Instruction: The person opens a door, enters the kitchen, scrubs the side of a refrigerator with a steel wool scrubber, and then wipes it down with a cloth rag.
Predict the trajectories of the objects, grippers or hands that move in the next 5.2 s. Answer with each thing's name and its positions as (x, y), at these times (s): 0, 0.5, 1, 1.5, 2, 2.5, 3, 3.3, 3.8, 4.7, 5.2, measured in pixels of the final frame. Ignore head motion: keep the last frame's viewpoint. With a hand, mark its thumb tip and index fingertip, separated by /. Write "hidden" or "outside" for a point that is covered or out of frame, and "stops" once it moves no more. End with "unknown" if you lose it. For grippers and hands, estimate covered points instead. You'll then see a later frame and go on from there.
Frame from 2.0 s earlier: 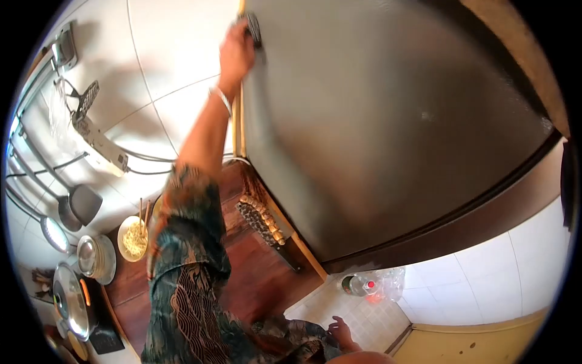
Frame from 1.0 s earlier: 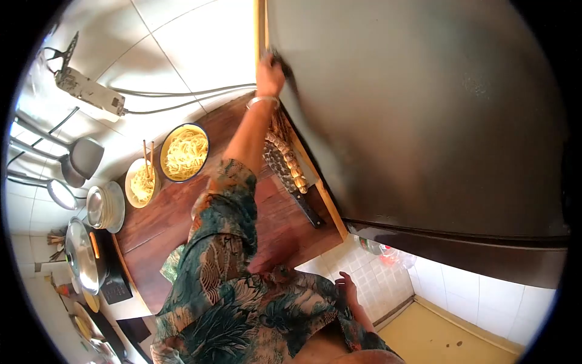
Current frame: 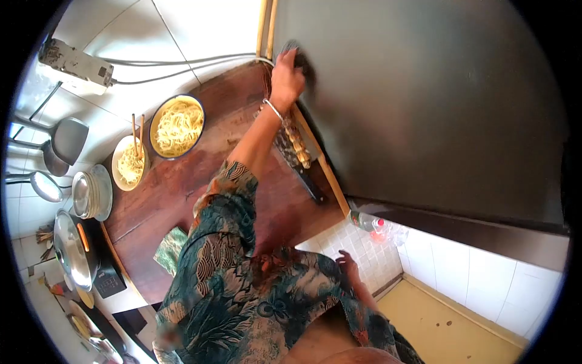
steel wool scrubber: (295, 56) (300, 97) (312, 96) (322, 96) (349, 123) (330, 80) (376, 170) (389, 137) (385, 156) (387, 165) (369, 153)
left hand: (298, 71)/(295, 51) (304, 110)/(300, 91) (316, 120)/(316, 91) (329, 123)/(328, 92) (346, 155)/(360, 120) (335, 114)/(341, 77) (371, 194)/(393, 176) (381, 182)/(408, 158) (374, 189)/(402, 165) (378, 194)/(406, 174) (363, 185)/(382, 159)

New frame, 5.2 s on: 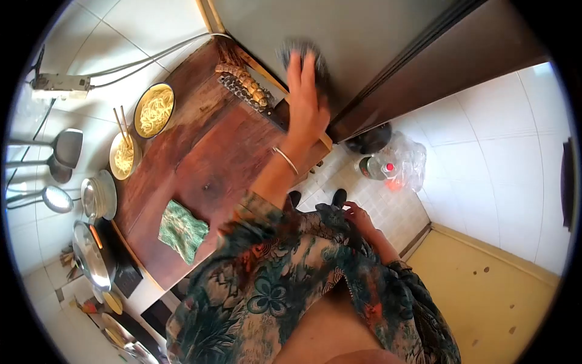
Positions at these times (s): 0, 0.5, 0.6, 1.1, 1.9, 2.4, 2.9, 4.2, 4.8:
steel wool scrubber: (302, 58) (354, 48) (350, 47) (391, 173) (415, 105) (451, 85) (516, 63) hidden hidden
left hand: (316, 95)/(313, 56) (372, 108)/(371, 57) (361, 104)/(361, 56) (375, 178)/(377, 156) (363, 162)/(366, 151) (381, 67)/(355, 29) (420, 59)/(388, 7) unknown
right hand: (346, 216)/(346, 203) (373, 198)/(371, 189) (372, 201)/(369, 190) (390, 183)/(383, 171) (412, 116)/(422, 111) (436, 114)/(457, 103) (493, 87)/(517, 83) unknown

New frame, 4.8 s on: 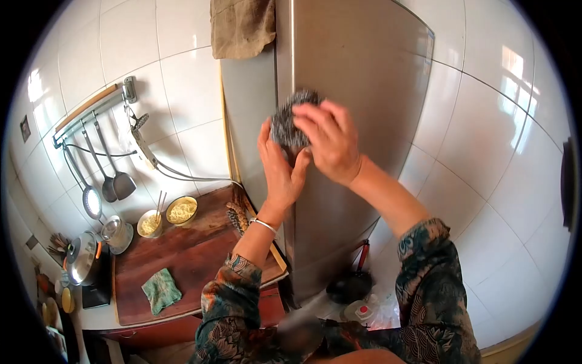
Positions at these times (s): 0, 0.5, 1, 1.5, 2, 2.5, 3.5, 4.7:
steel wool scrubber: (296, 121) (301, 83) outside outside (379, 19) outside (353, 38) (393, 35)
left hand: (308, 151)/(279, 126) (316, 134)/(277, 103) stops
right hand: (309, 119)/(302, 108) (319, 95)/(311, 84) (320, 8)/outside (323, 20)/(313, 2) (376, 26)/(377, 11) (363, 7)/outside (358, 68)/(357, 48) (388, 41)/(393, 31)

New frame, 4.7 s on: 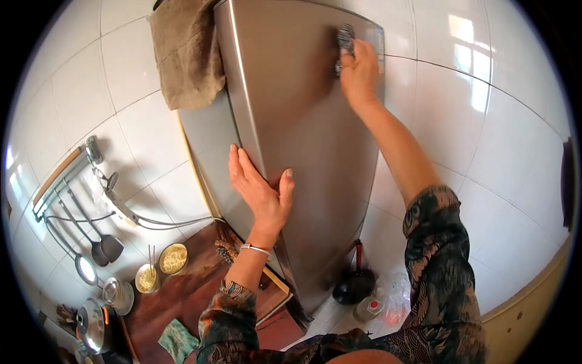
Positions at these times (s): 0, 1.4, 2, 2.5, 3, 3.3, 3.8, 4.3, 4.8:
steel wool scrubber: (345, 45) (365, 46) (378, 57) (355, 34) (376, 42) (330, 118) (376, 122) (325, 154) (367, 182)
left hand: (287, 170)/(241, 149) (267, 172)/(241, 160) (271, 169)/(245, 156) (268, 171)/(237, 160) (265, 169)/(236, 159) (257, 171)/(231, 162) (255, 171)/(227, 164) (256, 169)/(232, 161) (254, 171)/(228, 169)
right hand: (340, 53)/(344, 41) (363, 64)/(368, 54) (371, 65)/(377, 55) (360, 48)/(359, 40) (371, 50)/(374, 43) (335, 126)/(331, 118) (373, 127)/(379, 117) (329, 162)/(325, 152) (362, 184)/(367, 180)

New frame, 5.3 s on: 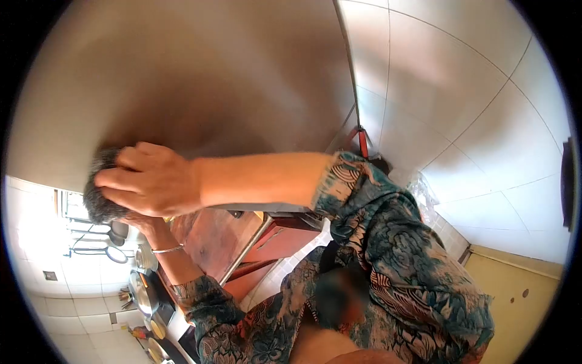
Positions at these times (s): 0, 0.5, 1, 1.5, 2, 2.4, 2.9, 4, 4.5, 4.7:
steel wool scrubber: (107, 187) (337, 83) (327, 64) (361, 112) (207, 167) (299, 173) (167, 203) (326, 159) (237, 92) (314, 100)
left hand: (114, 180)/(96, 177) (105, 184)/(102, 175) (109, 182)/(113, 172) (100, 207)/(110, 197) (104, 197)/(106, 181) (113, 186)/(104, 176) (108, 200)/(100, 185) (104, 204)/(110, 184) (102, 205)/(101, 192) (95, 241)/(94, 229)
right hand: (127, 193)/(116, 185) (326, 90)/(337, 83) (318, 79)/(332, 64) (353, 119)/(357, 117) (218, 182)/(220, 163) (291, 179)/(300, 168) (189, 219)/(183, 204) (318, 162)/(327, 157) (242, 121)/(248, 93) (301, 115)/(312, 104)

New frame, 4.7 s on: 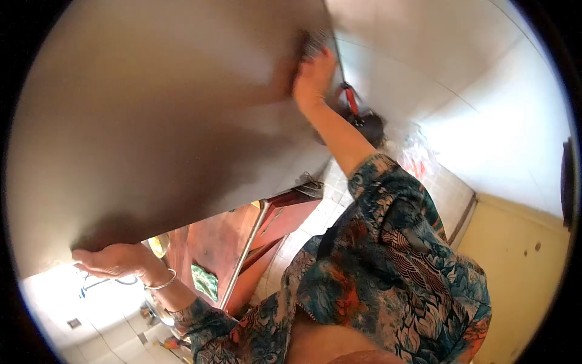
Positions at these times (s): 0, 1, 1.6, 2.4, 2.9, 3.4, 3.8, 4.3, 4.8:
steel wool scrubber: (315, 45) (131, 16) (166, 228) (271, 202) (235, 284) (250, 335) (262, 342) (263, 357) outside
green cloth rag: (205, 282) (205, 282) (205, 282) (205, 282) (205, 282) (205, 282) (205, 282) (236, 320) (239, 355)
left hand: (76, 240)/(76, 229) (95, 247)/(78, 236) (172, 245)/(162, 237) (270, 253)/(268, 248) (247, 302)/(242, 290) (255, 339)/(252, 337) (266, 347)/(263, 345) (268, 361)/(266, 361) outside
right hand: (303, 62)/(313, 51) (140, 39)/(129, 24) (176, 214)/(159, 222) (276, 202)/(269, 201) (241, 282)/(232, 280) (235, 313)/(229, 309) (222, 257)/(214, 246) (231, 324)/(227, 322) (233, 360)/(231, 358)

